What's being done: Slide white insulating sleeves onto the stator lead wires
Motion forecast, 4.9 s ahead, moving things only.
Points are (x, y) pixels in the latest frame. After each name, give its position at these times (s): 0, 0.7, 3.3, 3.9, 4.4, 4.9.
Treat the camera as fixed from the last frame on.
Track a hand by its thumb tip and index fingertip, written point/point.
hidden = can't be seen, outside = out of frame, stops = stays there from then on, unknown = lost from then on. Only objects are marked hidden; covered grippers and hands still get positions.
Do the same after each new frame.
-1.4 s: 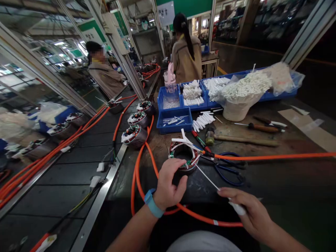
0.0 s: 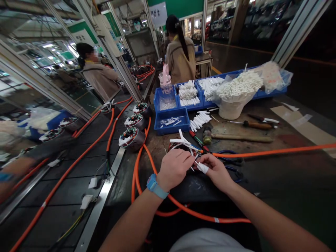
motor stator with lead wires: (183, 153) (181, 154) (188, 157) (177, 150) (177, 154) (178, 156)
orange power cable: (261, 153) (261, 153) (251, 123) (198, 141) (202, 142) (202, 142)
left hand: (192, 160)/(194, 159) (196, 170)/(200, 169) (198, 174)/(188, 164) (192, 165)/(190, 147) (179, 166)/(181, 158) (181, 167)/(176, 150)
right hand: (197, 168)/(200, 164) (197, 173)/(201, 175) (271, 133)/(270, 136) (196, 142)/(191, 136) (196, 169)/(189, 164) (193, 166)/(187, 163)

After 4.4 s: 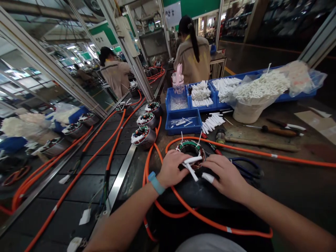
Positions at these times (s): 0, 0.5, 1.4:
left hand: (191, 168)/(193, 159) (193, 169)/(189, 151) (186, 168)/(189, 153)
right hand: (210, 172)/(202, 166) (206, 168)/(200, 166) (191, 185)/(183, 180)

